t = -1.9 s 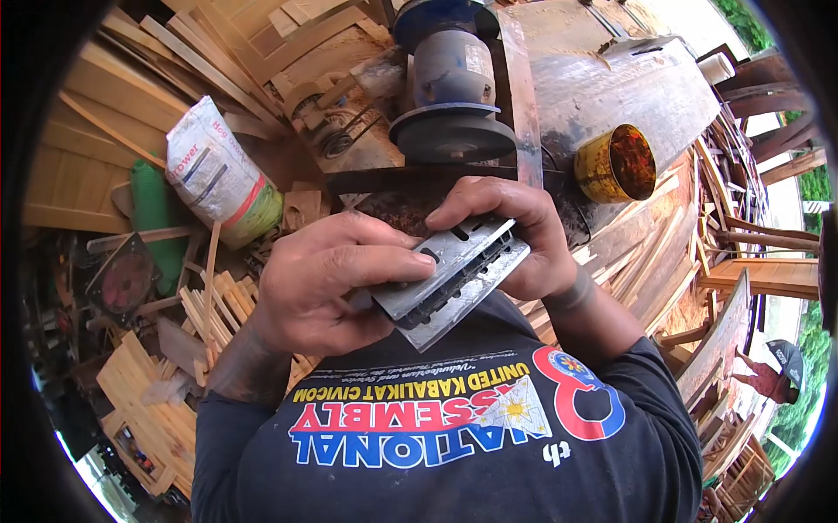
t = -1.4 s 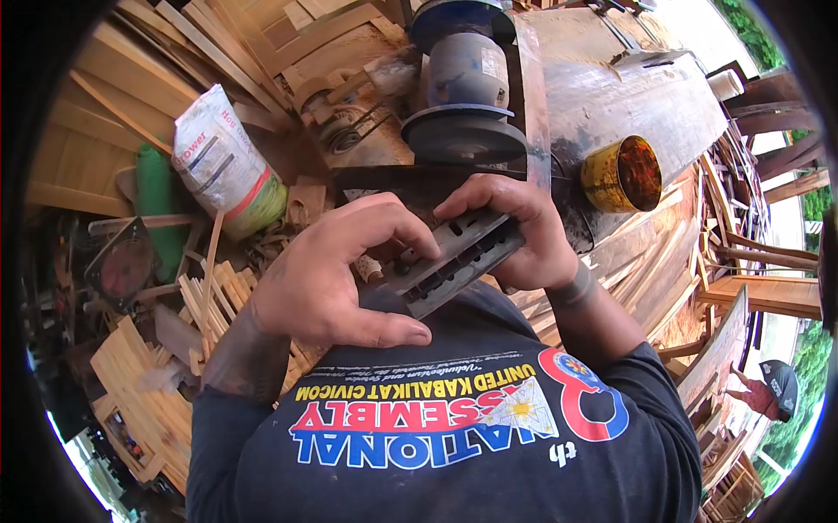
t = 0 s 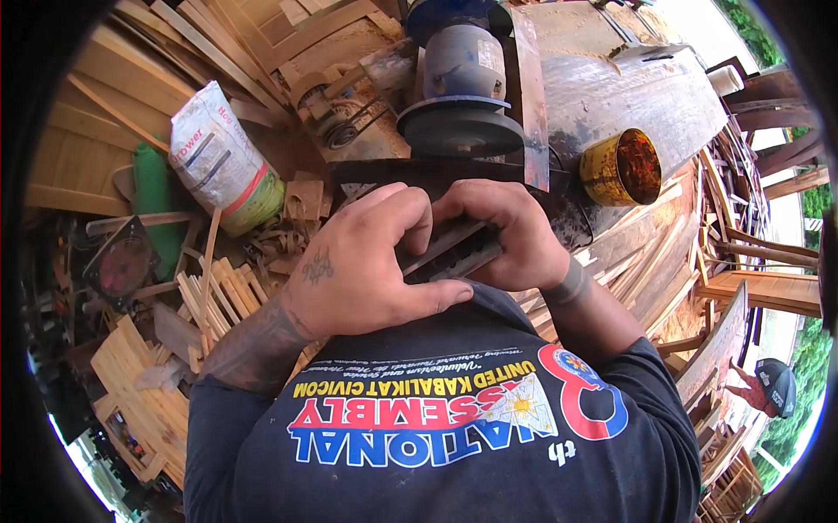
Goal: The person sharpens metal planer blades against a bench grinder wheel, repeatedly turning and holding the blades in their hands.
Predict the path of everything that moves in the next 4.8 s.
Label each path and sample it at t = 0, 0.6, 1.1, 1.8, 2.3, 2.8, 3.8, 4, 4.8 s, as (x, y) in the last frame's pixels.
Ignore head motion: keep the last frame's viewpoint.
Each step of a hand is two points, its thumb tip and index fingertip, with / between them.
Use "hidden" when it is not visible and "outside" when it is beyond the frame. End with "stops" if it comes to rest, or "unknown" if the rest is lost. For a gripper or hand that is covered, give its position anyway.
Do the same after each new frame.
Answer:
metal planer blades clamped in a slotted holder: (453, 251) (451, 261) (446, 266) (442, 290) (465, 286) (469, 289) (456, 202) (457, 182) (460, 151)
left hand: (454, 296)/(403, 249) (456, 300)/(402, 261) (471, 301)/(398, 270) (472, 272)/(408, 264) (448, 318)/(413, 276) (448, 344)/(432, 283) (415, 218)/(404, 197) (414, 191)/(410, 175) (432, 157)/(420, 150)
right hand: (443, 272)/(435, 226) (441, 282)/(433, 238) (439, 291)/(431, 252) (442, 283)/(439, 254) (452, 289)/(450, 251) (466, 284)/(458, 253) (481, 210)/(495, 184) (481, 192)/(497, 184) (490, 159)/(504, 150)

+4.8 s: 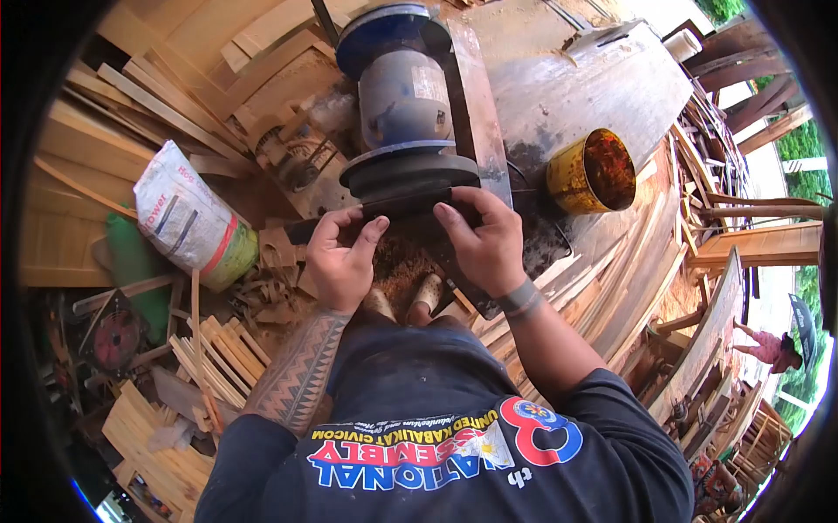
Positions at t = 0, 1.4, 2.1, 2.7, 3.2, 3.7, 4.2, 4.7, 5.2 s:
metal planer blades clamped in a slotted holder: (406, 205) (406, 191) (420, 189) (440, 188) (397, 193) (389, 195) (418, 190) (433, 188) (446, 186)
left hand: (377, 218)/(364, 211) (379, 209)/(363, 203) (395, 201)/(380, 198) (416, 200)/(400, 197) (373, 205)/(361, 204) (364, 208)/(353, 207) (394, 203)/(379, 201) (408, 200)/(391, 199) (422, 198)/(403, 196)
right hand: (440, 209)/(455, 193) (437, 203)/(453, 196) (451, 194)/(467, 187) (468, 193)/(482, 187) (427, 198)/(442, 196) (419, 201)/(433, 200) (448, 196)/(462, 192) (461, 195)/(476, 189) (476, 192)/(489, 188)

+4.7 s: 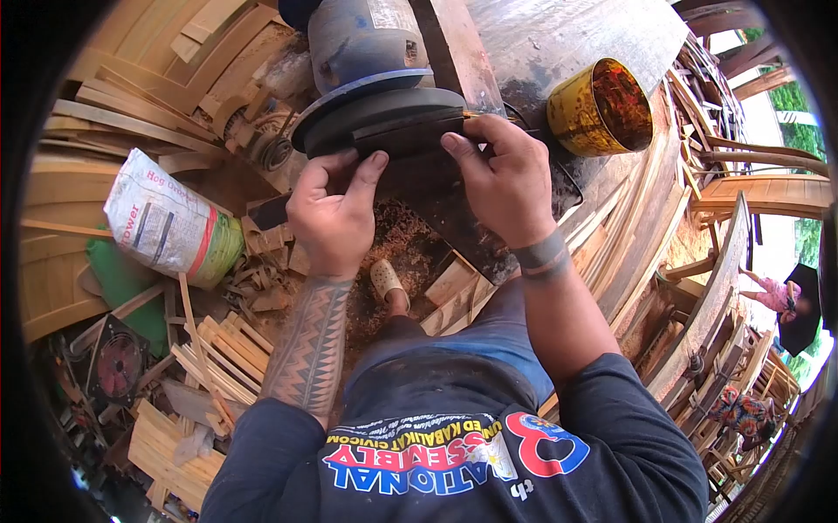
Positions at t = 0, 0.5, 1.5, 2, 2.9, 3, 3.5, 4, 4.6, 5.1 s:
metal planer blades clamped in a slotted holder: (409, 136) (426, 131) (464, 121) (481, 122) (472, 122) (467, 124) (432, 129) (401, 138) (394, 138) (418, 131)
left hand: (377, 156)/(357, 159) (396, 150)/(373, 152) (436, 142)/(411, 140) (456, 139)/(431, 136) (446, 139)/(419, 139) (440, 141)/(414, 141) (402, 149)/(379, 149) (371, 157)/(350, 158) (363, 160)/(341, 160) (388, 153)/(364, 155)
right hand: (448, 139)/(467, 131) (468, 134)/(484, 129) (507, 129)/(519, 124) (520, 128)/(531, 121) (512, 128)/(524, 125) (507, 128)/(519, 124) (474, 134)/(490, 131) (444, 140)/(462, 132) (436, 142)/(454, 133) (460, 137)/(476, 129)

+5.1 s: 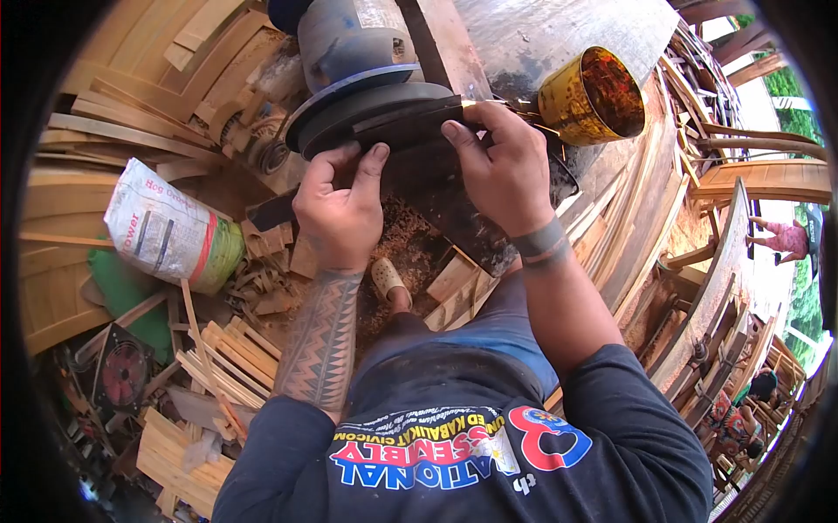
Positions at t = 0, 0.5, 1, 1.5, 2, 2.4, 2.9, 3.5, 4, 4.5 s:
metal planer blades clamped in a slotted holder: (409, 126) (434, 118) (459, 113) (476, 110) (471, 110) (438, 118) (401, 129) (385, 133) (417, 123) (449, 115)
left hand: (380, 148)/(357, 151) (407, 140)/(382, 142) (432, 134)/(407, 134) (449, 130)/(424, 129) (443, 132)/(419, 131) (409, 139)/(386, 141) (373, 151)/(354, 155) (357, 155)/(337, 158) (389, 146)/(365, 148) (420, 136)/(396, 138)
right hand: (450, 128)/(465, 121) (477, 121)/(488, 116) (500, 116)/(510, 113) (518, 115)/(529, 112) (514, 114)/(525, 110) (477, 122)/(489, 114) (441, 130)/(457, 120) (426, 138)/(441, 126) (457, 125)/(472, 116) (491, 119)/(503, 115)

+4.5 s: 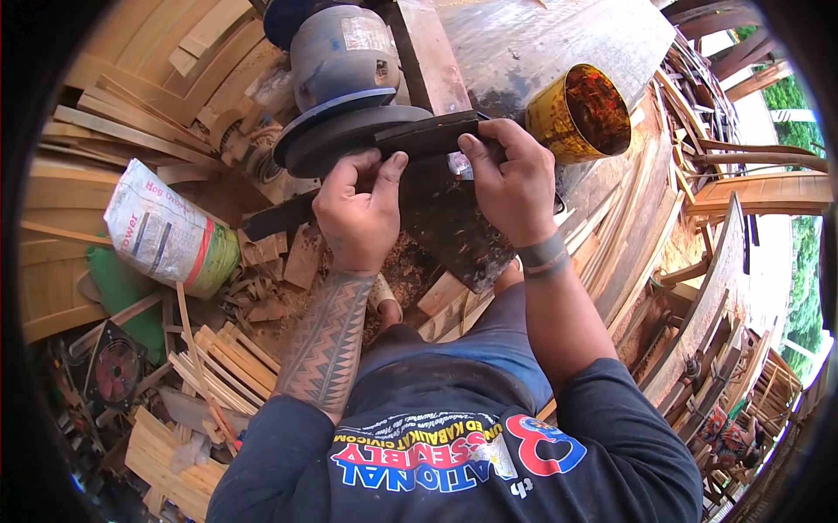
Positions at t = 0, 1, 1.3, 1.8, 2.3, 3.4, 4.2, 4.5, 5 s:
metal planer blades clamped in a slotted holder: (427, 136) (494, 172) (523, 278) (527, 349) (526, 381) (514, 418) (518, 426) (501, 433) (492, 438)
left hand: (399, 157)/(377, 158) (467, 207)/(442, 195) (492, 327)/(493, 329) (478, 392)/(478, 411) (471, 429)/(483, 466) (460, 450)/(466, 481) (479, 465)/(491, 476) (464, 459)/(488, 463) (462, 467)/(480, 473)
right hand: (466, 140)/(479, 135) (531, 179)/(538, 160) (551, 270)/(559, 238) (563, 328)/(580, 296) (573, 348)/(577, 304) (569, 382)/(572, 340) (559, 392)/(555, 346) (533, 393)/(526, 352) (518, 389)/(509, 355)

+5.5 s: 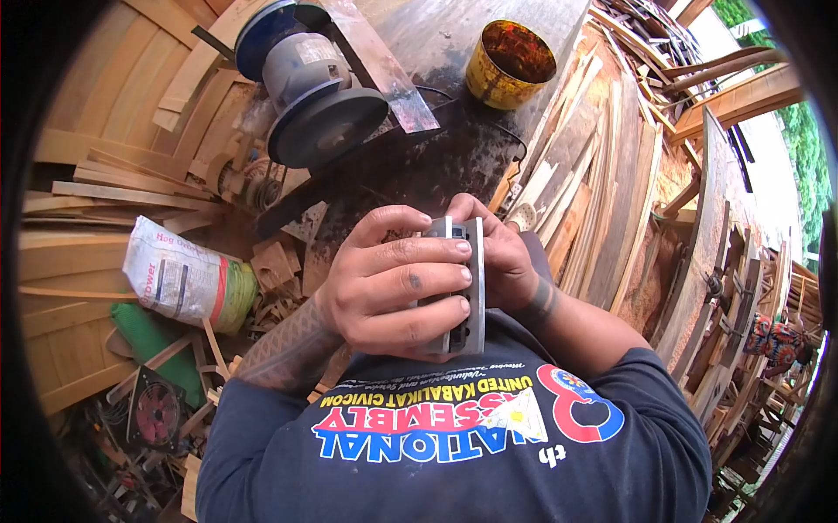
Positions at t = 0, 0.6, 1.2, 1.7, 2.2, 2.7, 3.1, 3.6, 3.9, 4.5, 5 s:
metal planer blades clamped in a slotted holder: (460, 286) (460, 267) (533, 40) (524, 40) (515, 40) (507, 41) (368, 175) (267, 320) (256, 291) (339, 167) (346, 131)
left hand: (456, 346)/(461, 308) (466, 327)/(455, 278) (447, 277)/(428, 202) (430, 272)/(415, 238) (426, 276)/(417, 250) (419, 200)/(424, 201) (354, 204)/(371, 188) (265, 327)/(273, 325) (265, 290)/(270, 286) (323, 193)/(312, 193) (331, 153)/(320, 164)
right hand: (470, 244)/(455, 217) (470, 236)/(455, 209) (541, 23)/(544, 17) (495, 68)/(495, 72) (498, 54)/(502, 51) (509, 33)/(521, 15) (374, 181)/(383, 143) (379, 291)/(370, 260) (322, 269)/(332, 249) (363, 163)/(384, 156) (371, 124)/(387, 117)

